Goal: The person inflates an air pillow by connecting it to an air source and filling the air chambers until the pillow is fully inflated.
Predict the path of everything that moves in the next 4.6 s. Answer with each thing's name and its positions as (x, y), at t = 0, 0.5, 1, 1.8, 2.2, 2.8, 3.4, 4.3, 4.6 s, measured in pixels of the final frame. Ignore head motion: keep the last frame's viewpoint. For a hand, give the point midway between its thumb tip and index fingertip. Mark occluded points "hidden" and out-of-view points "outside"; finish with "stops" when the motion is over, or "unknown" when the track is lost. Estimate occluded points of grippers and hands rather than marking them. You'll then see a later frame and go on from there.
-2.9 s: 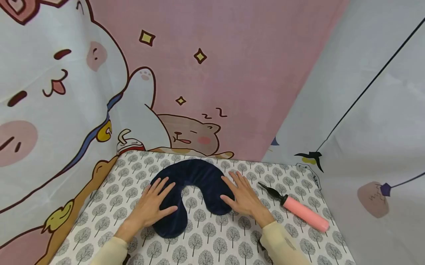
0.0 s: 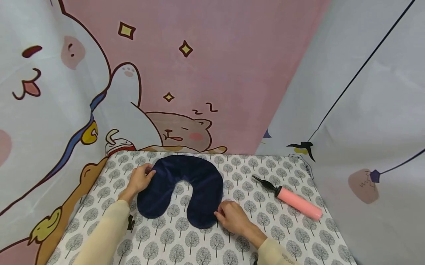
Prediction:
left hand: (158, 169) (158, 174) (148, 189) (144, 205) (143, 205) (143, 193) (142, 179) (164, 183) (177, 200)
right hand: (222, 216) (226, 206) (229, 183) (226, 183) (226, 184) (227, 192) (222, 203) (228, 190) (227, 182)

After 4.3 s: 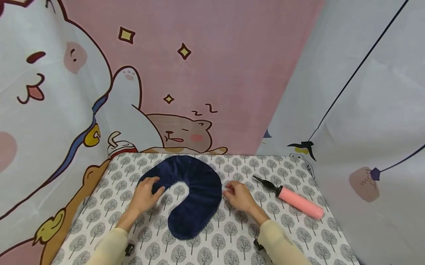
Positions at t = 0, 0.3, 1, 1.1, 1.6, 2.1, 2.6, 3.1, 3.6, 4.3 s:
navy U-shaped inflatable neck pillow: (191, 177) (191, 177) (191, 176) (191, 177) (191, 181) (189, 188) stops
left hand: (165, 184) (178, 200) (177, 214) (177, 214) (165, 212) (156, 215) (183, 203) (208, 215) (208, 223) (205, 221)
right hand: (229, 190) (227, 182) (225, 184) (225, 184) (224, 197) (217, 210) stops

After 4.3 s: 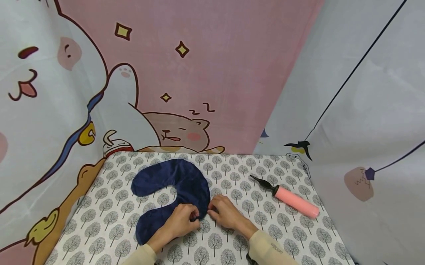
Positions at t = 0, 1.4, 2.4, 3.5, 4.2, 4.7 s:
navy U-shaped inflatable neck pillow: (187, 188) (193, 194) (192, 192) (197, 195) (201, 200) (200, 200)
left hand: (202, 221) (205, 231) (218, 203) (218, 211) (215, 222) (218, 213)
right hand: (213, 211) (225, 197) (223, 197) (227, 192) (230, 184) (228, 184)

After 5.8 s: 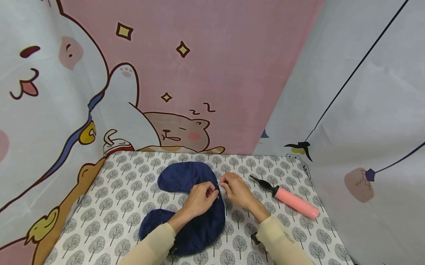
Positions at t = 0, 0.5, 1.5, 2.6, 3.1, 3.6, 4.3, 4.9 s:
left hand: (221, 193) (222, 198) (220, 203) (213, 194) (208, 193) (204, 196) (205, 200) (207, 202)
right hand: (225, 185) (228, 183) (230, 179) (232, 193) (225, 204) (220, 210) stops

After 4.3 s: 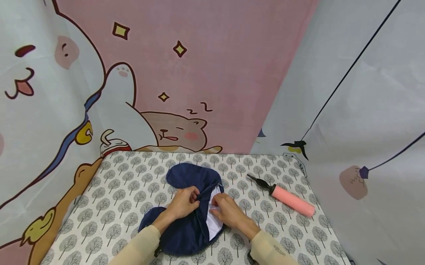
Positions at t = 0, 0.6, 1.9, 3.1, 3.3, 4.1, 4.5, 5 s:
left hand: (203, 199) (205, 201) (207, 203) (218, 203) stops

